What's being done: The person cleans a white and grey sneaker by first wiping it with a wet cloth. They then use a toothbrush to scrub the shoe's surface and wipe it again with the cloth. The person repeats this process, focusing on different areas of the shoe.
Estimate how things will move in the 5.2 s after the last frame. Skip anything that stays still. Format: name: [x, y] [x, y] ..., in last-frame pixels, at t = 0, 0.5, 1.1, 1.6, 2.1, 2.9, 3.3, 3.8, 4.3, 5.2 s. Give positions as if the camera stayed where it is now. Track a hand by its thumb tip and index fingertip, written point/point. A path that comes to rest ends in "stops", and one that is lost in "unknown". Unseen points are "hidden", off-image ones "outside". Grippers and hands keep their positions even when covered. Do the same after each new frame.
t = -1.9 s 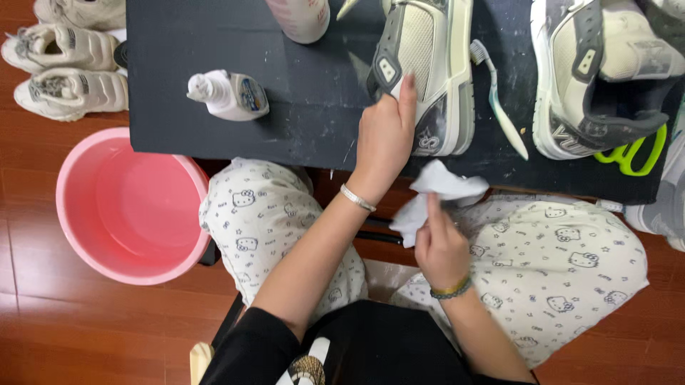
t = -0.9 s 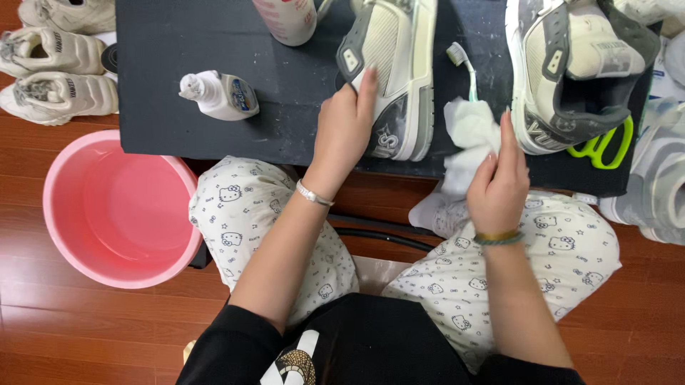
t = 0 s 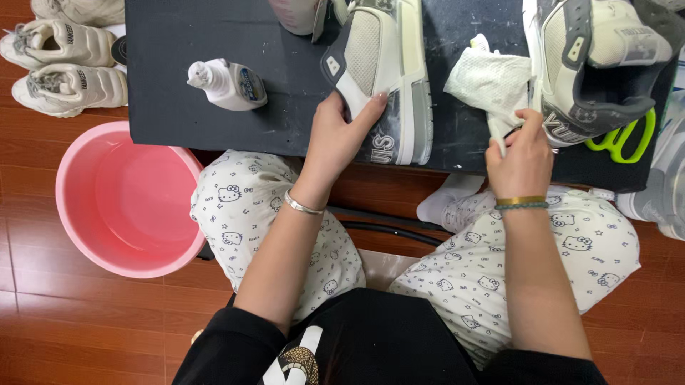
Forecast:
white and grey sneaker: [380, 53] [389, 64] [399, 68] [396, 74] [401, 77] [400, 81] [401, 79] [401, 78] [402, 77] [400, 82]
white cloth: [489, 82] [475, 126] [468, 126] stops
white and teal toothbrush: [497, 128] [501, 130] [540, 119] [435, 183] [434, 179] [434, 167] [435, 172] [436, 173] [436, 175] [432, 177]
left hand: [382, 98]/[369, 95] [392, 111]/[365, 117] [396, 115]/[367, 130] [398, 118]/[372, 129] [403, 121]/[375, 134] stops
right hand: [492, 144]/[520, 117] [522, 160]/[511, 144] [530, 168]/[531, 137] [449, 212]/[450, 189] [439, 213]/[444, 186] [444, 206]/[449, 176] [443, 206]/[447, 175] [443, 208]/[447, 178] [440, 206]/[446, 177] [444, 212]/[449, 183]

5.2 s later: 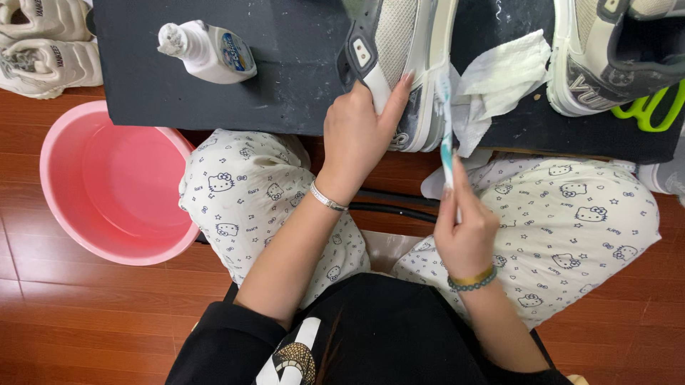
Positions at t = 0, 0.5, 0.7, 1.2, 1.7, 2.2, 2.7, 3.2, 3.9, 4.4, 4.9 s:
white and grey sneaker: [409, 34] [400, 33] [400, 24] [408, 10] [400, 10] [403, 12] [407, 23] stops
white cloth: [499, 82] [499, 82] [499, 82] [512, 52] [432, 22] [510, 72] [437, 73] [427, 129] [429, 75] [445, 73] [448, 138]
white and teal toothbrush: [446, 148] [507, 22] [461, 17] stops
left hand: [410, 82]/[380, 100] [406, 77]/[378, 95] [406, 75]/[377, 94] [409, 75]/[378, 92] [404, 76]/[377, 92] [408, 74]/[377, 96] [408, 77]/[377, 97] [404, 74]/[374, 93] [405, 75]/[374, 89] [405, 72]/[378, 77] [412, 72]/[379, 84]
right hand: [458, 186]/[465, 154] [499, 68]/[532, 17] [469, 58]/outside [519, 83]/[521, 59] [436, 79]/[439, 35] [528, 94]/[522, 56] [456, 109]/[440, 73] [443, 157]/[425, 125] [437, 83]/[450, 76] [438, 79]/[457, 74] [439, 122]/[450, 126]

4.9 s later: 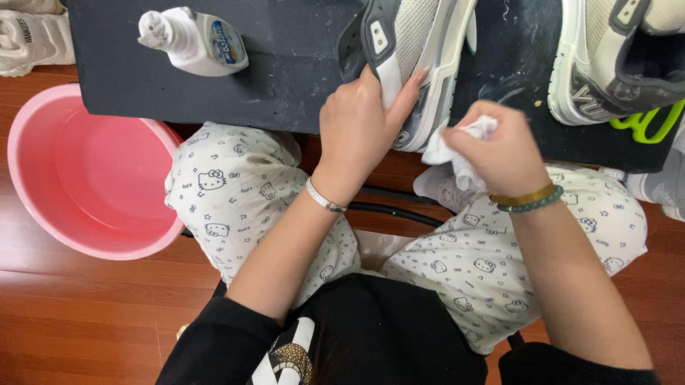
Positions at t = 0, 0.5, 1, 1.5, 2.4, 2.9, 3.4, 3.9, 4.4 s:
white and grey sneaker: [423, 30] [422, 31] [416, 31] [418, 30] outside [434, 22] [389, 79] [369, 97] [420, 66]
white cloth: [458, 150] [457, 97] [500, 88] [454, 85] outside [515, 109] [591, 32] [540, 32] [540, 32]
white and teal toothbrush: [472, 29] [472, 29] [472, 29] [472, 29] [472, 29] [472, 29] [472, 29] outside [489, 78]
left hand: [423, 77]/[386, 86] [424, 79]/[386, 87] [418, 77]/[382, 88] [419, 79]/[382, 89] [423, 72]/[386, 84] [412, 102]/[379, 96] [367, 153]/[343, 157] [349, 168]/[341, 174] [397, 156]/[374, 174]
right hand: [444, 129]/[455, 133] [451, 95]/[467, 79] [487, 83]/[507, 78] [463, 112]/[457, 72] [484, 42]/outside [524, 115]/[518, 64] [478, 31]/outside [493, 0]/outside [484, 114]/[505, 57]

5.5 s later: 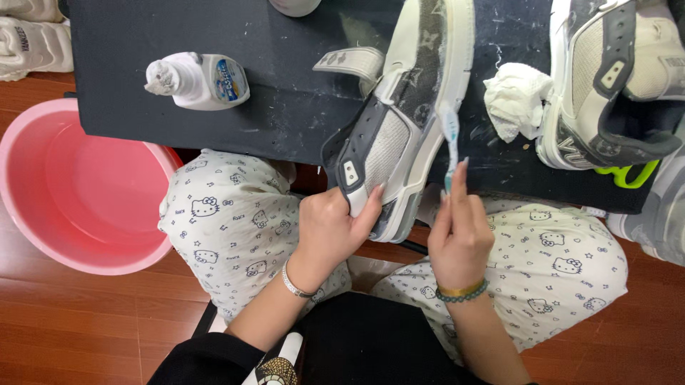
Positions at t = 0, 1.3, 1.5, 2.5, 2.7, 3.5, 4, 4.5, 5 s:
white and grey sneaker: [407, 115] [403, 112] [394, 113] [412, 112] [410, 108] [421, 110] stops
white and teal toothbrush: [451, 171] [443, 179] [446, 145] [466, 128] [452, 164] [477, 131] [483, 114] [484, 108] [487, 91]
right hand: [449, 193]/[467, 158] [441, 197]/[459, 164] [447, 163]/[466, 124] [461, 152]/[482, 111] [447, 183]/[466, 144] [479, 152]/[491, 107] [486, 140]/[496, 91] [485, 129]/[497, 78] [485, 115]/[498, 67]

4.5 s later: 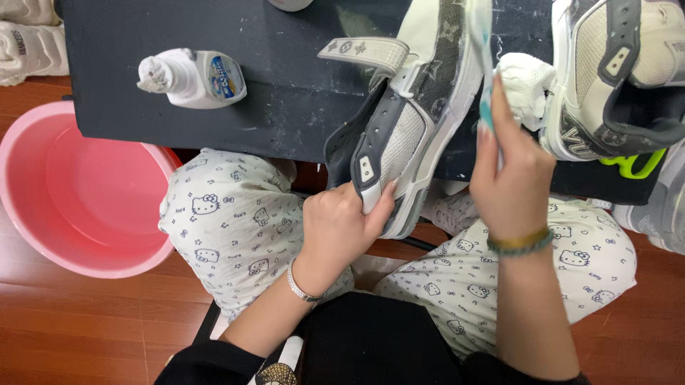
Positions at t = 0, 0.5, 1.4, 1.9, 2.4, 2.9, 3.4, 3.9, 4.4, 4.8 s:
white and grey sneaker: [425, 107] [423, 107] [416, 105] [410, 112] [405, 113] [399, 116] [403, 114] [407, 117] stops
white cloth: [524, 87] [524, 87] [524, 87] [524, 87] [523, 90] [430, 5] [446, 150] [482, 108] [461, 122] [460, 184]
white and teal toothbrush: [487, 102] [489, 85] [471, 141] [505, 77] [457, 132] stops
left hand: [393, 187]/[367, 205] [392, 188]/[367, 203] [386, 183]/[359, 204] [381, 184]/[355, 202] [377, 187]/[352, 204] [377, 186]/[350, 206] [384, 192]/[357, 209] stops
right hand: [487, 124]/[499, 71] [488, 110]/[500, 60] [469, 155]/[485, 116] [503, 117]/[514, 67] [512, 106]/[538, 64] [474, 46]/outside [459, 177]/[434, 142] [496, 108]/[496, 65] [456, 159]/[444, 124] [479, 163]/[474, 147]

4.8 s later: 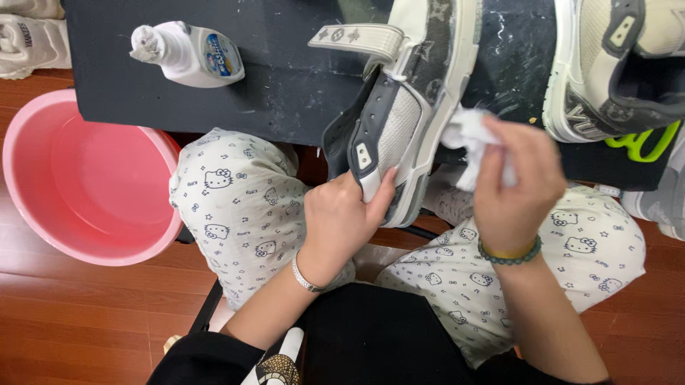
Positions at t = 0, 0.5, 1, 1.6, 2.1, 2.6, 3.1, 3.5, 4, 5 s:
white and grey sneaker: [417, 96] [414, 100] [416, 96] [422, 96] [419, 93] [420, 91] [418, 89] [418, 89] [410, 84] [418, 92]
white cloth: [474, 142] [456, 105] [448, 100] [451, 99] [459, 130] [449, 104] [480, 50] outside outside [478, 82]
right hand: [490, 139]/[484, 121] [454, 110]/[456, 102] [453, 108]/[451, 99] [454, 119]/[448, 108] [465, 117]/[474, 119] [457, 113]/[459, 108] [484, 33]/[492, 37] [484, 47]/[470, 46] [411, 116]/[443, 35] [462, 188]/[486, 118]

